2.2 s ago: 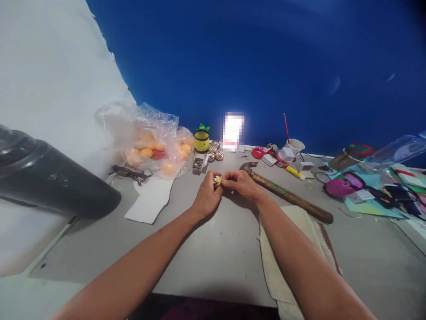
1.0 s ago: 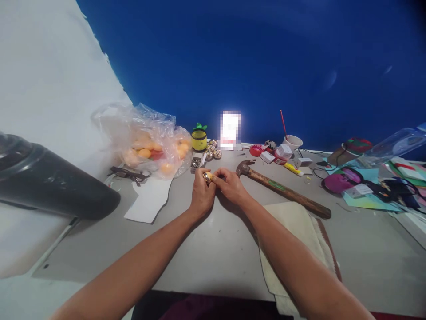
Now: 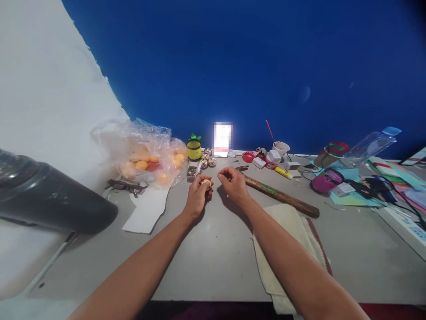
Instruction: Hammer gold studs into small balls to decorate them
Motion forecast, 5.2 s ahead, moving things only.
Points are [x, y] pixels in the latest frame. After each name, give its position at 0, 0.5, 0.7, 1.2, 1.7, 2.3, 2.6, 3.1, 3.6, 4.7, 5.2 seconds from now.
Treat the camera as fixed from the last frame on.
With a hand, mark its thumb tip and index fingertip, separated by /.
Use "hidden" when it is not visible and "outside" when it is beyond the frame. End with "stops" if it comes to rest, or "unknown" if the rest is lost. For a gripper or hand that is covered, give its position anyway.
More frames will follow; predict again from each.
claw hammer with wooden handle: [275, 193] [272, 193] [268, 187] [252, 177] [249, 173] [249, 174] [248, 175] [250, 171] [266, 181] [265, 187] [263, 186]
left hand: [210, 183]/[209, 180] [207, 181]/[207, 175] [212, 184]/[207, 173] [213, 188]/[211, 179] [212, 187]/[211, 179] [210, 187]/[209, 176] [210, 186]/[209, 176] [209, 187]/[209, 178] [205, 181]/[201, 176] [191, 172]/[192, 173] [190, 168]/[190, 172]
right hand: [220, 174]/[221, 176] [240, 181]/[245, 179] [238, 178]/[242, 175] [224, 170]/[224, 166] [225, 170]/[224, 171] [225, 170]/[224, 171] [225, 170]/[224, 170] [226, 169]/[224, 170] [235, 173]/[234, 166] [234, 168]/[231, 169] [233, 171]/[229, 172]

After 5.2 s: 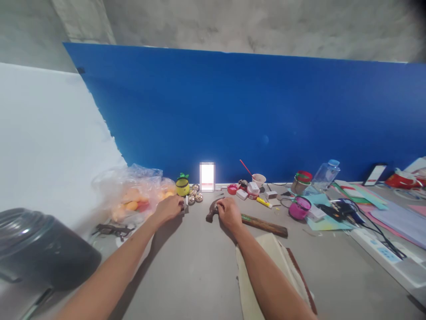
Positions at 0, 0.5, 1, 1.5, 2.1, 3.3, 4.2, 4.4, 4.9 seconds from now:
left hand: [179, 206]/[179, 210] [177, 204]/[180, 204] [187, 203]/[187, 207] [197, 215]/[197, 213] [197, 221]/[197, 213] [202, 227]/[201, 221] stops
right hand: [219, 205]/[216, 206] [218, 206]/[214, 208] [218, 206]/[214, 207] [197, 221]/[194, 221] [204, 212]/[205, 212] [197, 224]/[200, 225] stops

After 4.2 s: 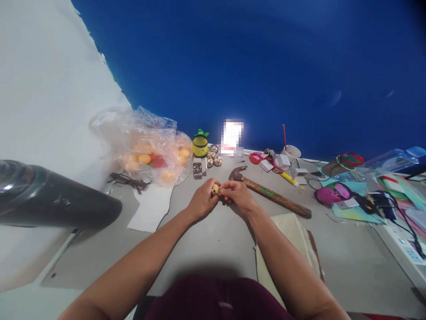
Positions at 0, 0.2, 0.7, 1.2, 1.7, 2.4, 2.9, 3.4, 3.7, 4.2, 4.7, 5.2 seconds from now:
small yellow ball with gold studs: [215, 189] [215, 189] [216, 189] [217, 190] [216, 188] [215, 188] [214, 188] [211, 184] [208, 183] [209, 183] stops
claw hammer with wooden handle: [268, 193] [268, 193] [268, 193] [268, 193] [268, 193] [268, 193] [268, 193] [268, 193] [267, 192] [259, 178] [254, 182] [256, 183]
left hand: [221, 193]/[220, 190] [220, 193]/[219, 190] [221, 192]/[218, 189] [221, 192]/[218, 189] [219, 192]/[218, 190] [218, 192]/[216, 192] [220, 191]/[217, 191] [216, 185]/[217, 186] [210, 178]/[213, 180] [217, 189]/[216, 180] [216, 190]/[217, 178] [215, 189]/[215, 175]
right hand: [217, 191]/[219, 191] [217, 192]/[220, 191] [218, 193]/[219, 193] [218, 194]/[219, 193] [219, 193]/[219, 194] [219, 190]/[217, 193] [219, 188]/[218, 190] [239, 177]/[238, 173] [239, 182]/[241, 179] [239, 175]/[239, 172] [233, 179]/[231, 178] [234, 180]/[232, 177]

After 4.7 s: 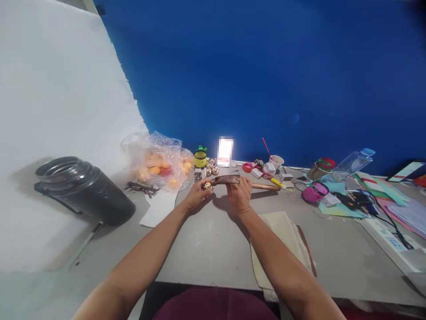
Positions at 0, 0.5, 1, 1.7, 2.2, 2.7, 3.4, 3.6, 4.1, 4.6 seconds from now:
left hand: [214, 192]/[215, 183] [213, 191]/[213, 181] [215, 189]/[215, 184] [218, 191]/[214, 190] [217, 190]/[214, 193] [216, 192]/[214, 183] [216, 190]/[215, 185] [214, 193]/[214, 185] [213, 191]/[213, 181] [209, 193]/[210, 186]

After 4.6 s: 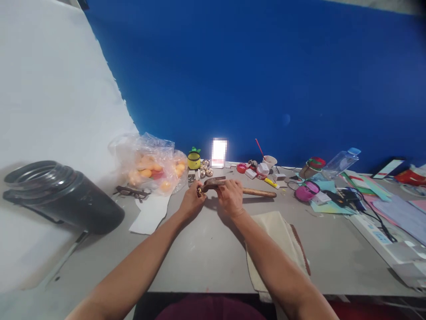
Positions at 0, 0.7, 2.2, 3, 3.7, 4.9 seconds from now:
claw hammer with wooden handle: [240, 189] [242, 189] [257, 194] stops
left hand: [203, 195]/[204, 188] [204, 194]/[204, 178] unknown
right hand: [219, 184]/[218, 184] [219, 184]/[219, 183] [227, 182]/[225, 182] [228, 181]/[225, 181] [227, 183]/[224, 183] [216, 186]/[214, 187]

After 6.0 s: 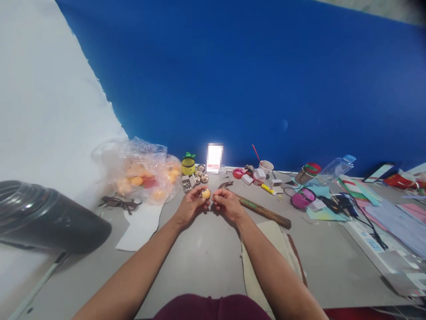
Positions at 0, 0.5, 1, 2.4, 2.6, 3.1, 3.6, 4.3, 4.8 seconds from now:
left hand: [208, 199]/[207, 188] [210, 198]/[208, 190] [207, 197]/[205, 188] [212, 202]/[207, 193] [212, 202]/[208, 192] [212, 203]/[209, 194] [213, 204]/[211, 198] [208, 204]/[208, 198] [209, 201]/[206, 196]
right hand: [214, 197]/[215, 196] [214, 197]/[215, 197] [216, 195]/[218, 194] [212, 199]/[214, 198] [210, 200]/[213, 199] [209, 201]/[211, 201] stops

